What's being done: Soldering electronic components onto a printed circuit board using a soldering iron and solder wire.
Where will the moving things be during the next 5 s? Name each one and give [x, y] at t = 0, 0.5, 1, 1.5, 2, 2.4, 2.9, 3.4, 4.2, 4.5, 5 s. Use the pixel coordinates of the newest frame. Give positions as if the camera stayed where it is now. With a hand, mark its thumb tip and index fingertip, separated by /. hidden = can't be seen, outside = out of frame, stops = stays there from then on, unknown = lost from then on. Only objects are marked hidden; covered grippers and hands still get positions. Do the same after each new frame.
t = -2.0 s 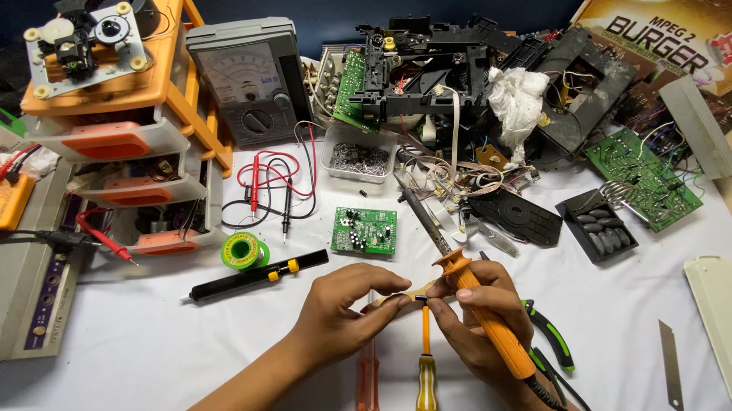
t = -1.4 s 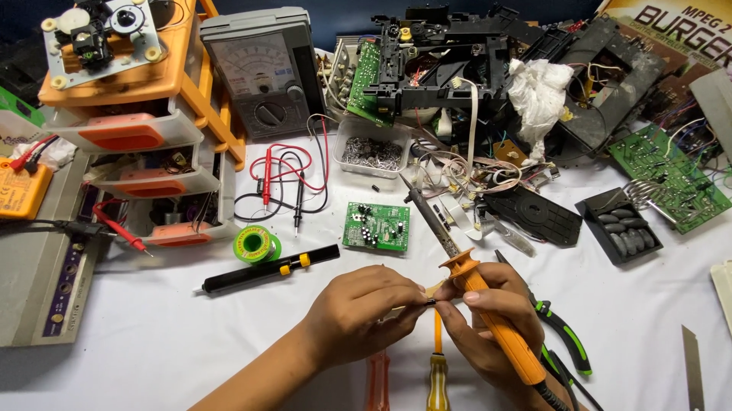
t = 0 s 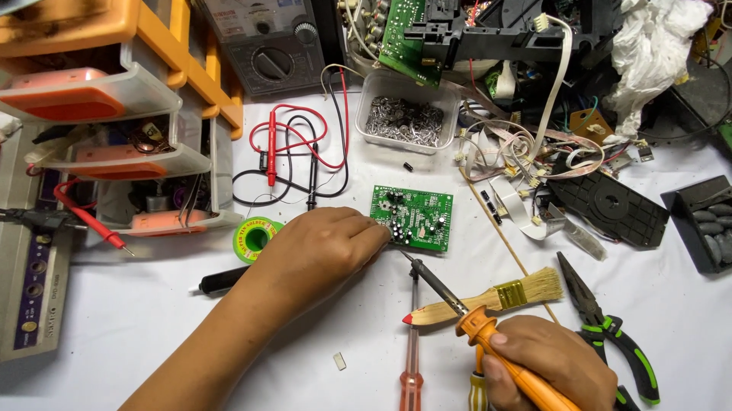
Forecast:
orange soldering iron: [479, 326] [467, 319] stops
right hand: [493, 349]/[494, 336] [476, 351]/[482, 331] [475, 344]/[481, 328] [472, 343]/[480, 325] [472, 344]/[481, 324] [475, 344]/[482, 324] stops

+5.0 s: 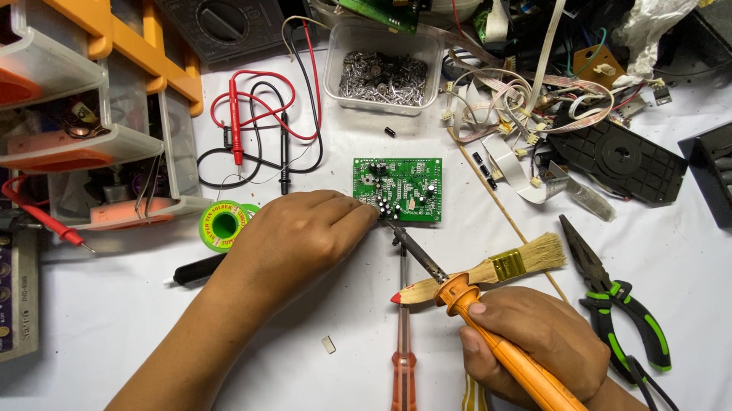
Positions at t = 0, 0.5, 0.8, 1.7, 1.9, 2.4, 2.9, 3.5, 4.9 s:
orange soldering iron: [459, 295] [460, 295] [459, 295] [458, 292] [458, 291] [458, 291] [459, 292] [462, 297] outside
left hand: [338, 217]/[345, 228] [337, 216]/[344, 230] [339, 216]/[345, 230] [339, 217]/[347, 228] [338, 216]/[345, 230] [342, 215]/[348, 228] [342, 214]/[347, 229] [339, 214]/[346, 228] [360, 234]/[363, 220]
right hand: [470, 330]/[477, 307] [474, 331]/[480, 308] [472, 330]/[478, 307] [468, 327]/[478, 307] [469, 327]/[477, 306] [467, 327]/[477, 307] [470, 329]/[477, 306] [475, 333]/[481, 309] outside

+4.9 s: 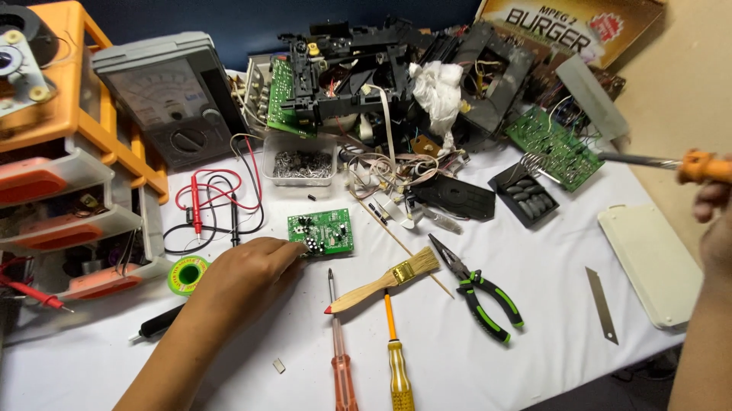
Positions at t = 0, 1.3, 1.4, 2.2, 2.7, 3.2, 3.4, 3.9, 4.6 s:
orange soldering iron: [698, 168] [588, 177] stops
small green circuit board: [320, 233] [320, 233] [320, 233] [320, 233] [318, 236] [320, 230] [319, 234] [320, 242] [326, 250]
left hand: [296, 264]/[297, 254] [298, 281]/[304, 253] [299, 281]/[305, 251] [298, 280]/[298, 251] [298, 269]/[289, 243] [293, 275]/[284, 247] [284, 273]/[282, 257] [277, 282]/[273, 266] [277, 273]/[272, 258]
right hand: outside/[721, 162] [606, 172]/[603, 169] [605, 176]/[605, 165] [371, 233]/[363, 208] [352, 243]/[345, 227] [356, 242]/[355, 223] [360, 238]/[354, 224] [371, 252]/[360, 233] [363, 254]/[360, 239]

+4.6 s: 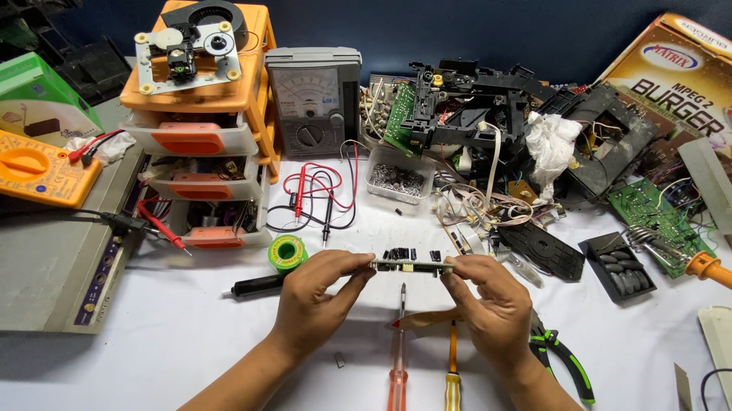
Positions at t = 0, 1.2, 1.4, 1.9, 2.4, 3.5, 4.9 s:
left hand: [371, 273]/[372, 258] [367, 275]/[368, 258] [365, 274]/[365, 255] [362, 270]/[362, 251] [366, 272]/[369, 253] [364, 275]/[367, 240] [364, 276]/[371, 252]
right hand: [449, 279]/[450, 264] [440, 275]/[438, 256] stops

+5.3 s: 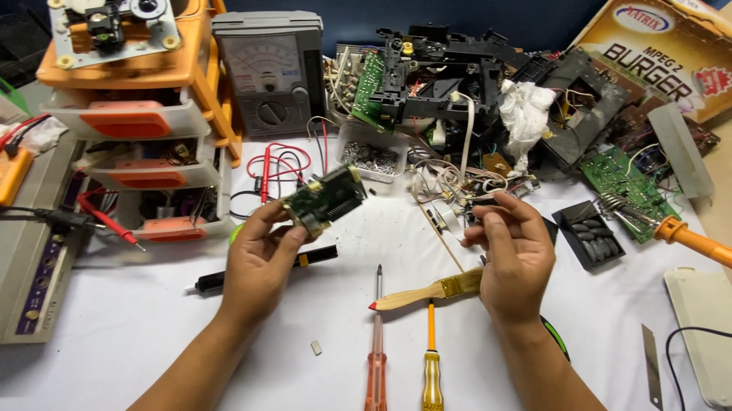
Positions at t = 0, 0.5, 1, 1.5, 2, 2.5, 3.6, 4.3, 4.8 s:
small green circuit board: [325, 200] [340, 211] [362, 231] [370, 237] [381, 245] stops
left hand: [302, 231]/[299, 198] [316, 239]/[313, 208] [328, 253]/[332, 226] [334, 259]/[341, 232] [333, 271]/[359, 267] [340, 267]/[350, 253] [332, 266]/[343, 255] [332, 266]/[341, 258] [330, 266]/[337, 261]
right hand: [492, 219]/[496, 197] [440, 238]/[434, 217] [421, 249]/[413, 224] [417, 250]/[405, 227] [423, 246]/[410, 230] [421, 253]/[418, 244] [425, 250]/[414, 235] [426, 256]/[419, 235] [425, 259]/[420, 237]

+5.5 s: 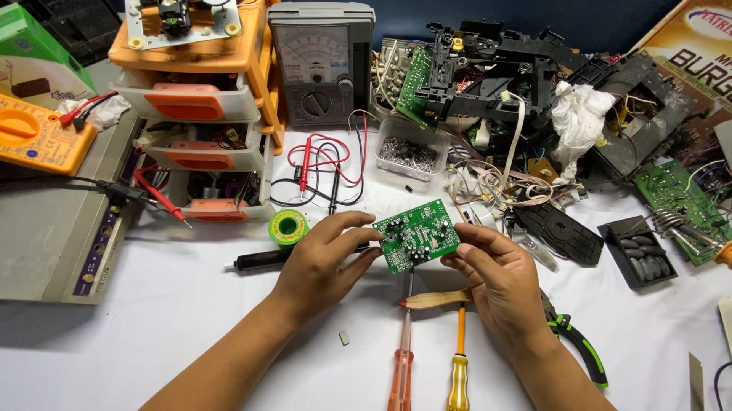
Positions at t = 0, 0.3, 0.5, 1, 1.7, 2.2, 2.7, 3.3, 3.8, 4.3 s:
orange soldering iron: [723, 252] [723, 252] [723, 252] [723, 252] [723, 252] [723, 252] [723, 252] [723, 252] [711, 266] [695, 285]
small green circuit board: [416, 235] [419, 227] [418, 224] [411, 221] [412, 214] stops
thin solder wire strand: hidden hidden hidden hidden hidden hidden hidden [331, 203] [359, 176] [383, 217]
left hand: [374, 248]/[380, 236] [396, 265]/[394, 221] [391, 256]/[388, 220] [388, 255]/[379, 231] [394, 250]/[386, 233] [358, 226]/[366, 216] [333, 206]/[344, 181] [330, 205]/[323, 211] [355, 175]/[359, 178] [374, 220]/[374, 217]
right hand: [460, 249]/[460, 229] [456, 242]/[458, 221] [455, 243]/[455, 222] [443, 250]/[447, 219] [428, 254]/[421, 234] [471, 239]/[469, 221] [688, 308]/[664, 310] outside/[726, 290] unknown

